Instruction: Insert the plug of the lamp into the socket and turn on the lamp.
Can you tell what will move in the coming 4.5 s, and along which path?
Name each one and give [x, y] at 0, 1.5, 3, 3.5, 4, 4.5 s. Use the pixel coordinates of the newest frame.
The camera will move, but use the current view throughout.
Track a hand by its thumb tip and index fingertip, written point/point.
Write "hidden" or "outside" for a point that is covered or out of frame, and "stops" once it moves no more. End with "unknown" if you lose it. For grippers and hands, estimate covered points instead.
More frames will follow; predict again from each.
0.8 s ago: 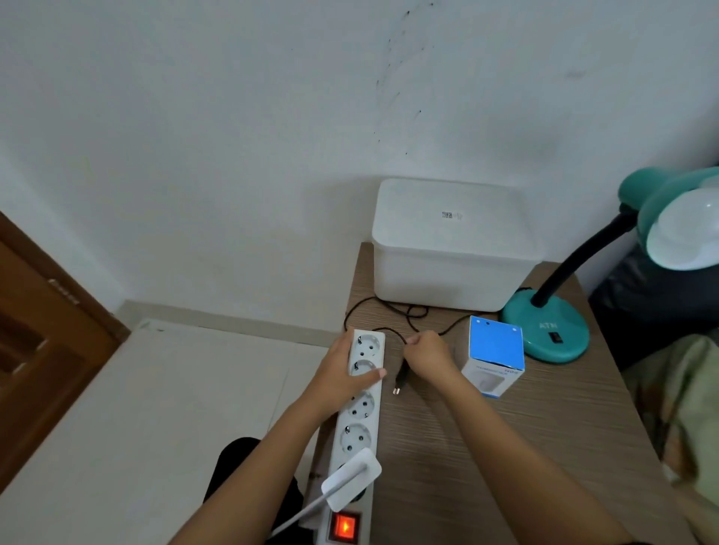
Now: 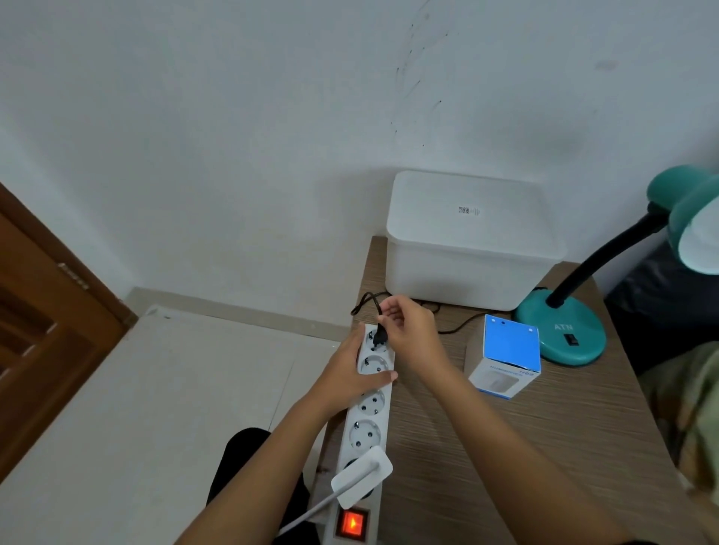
left hand: [395, 371]/[376, 326] [396, 373]/[381, 328] [569, 339]/[531, 309] [567, 341]/[533, 306] [572, 344]/[531, 308] [571, 345]/[531, 308]
right hand: [381, 314]/[379, 308] [376, 328]/[376, 327] [575, 334]/[596, 318] stops

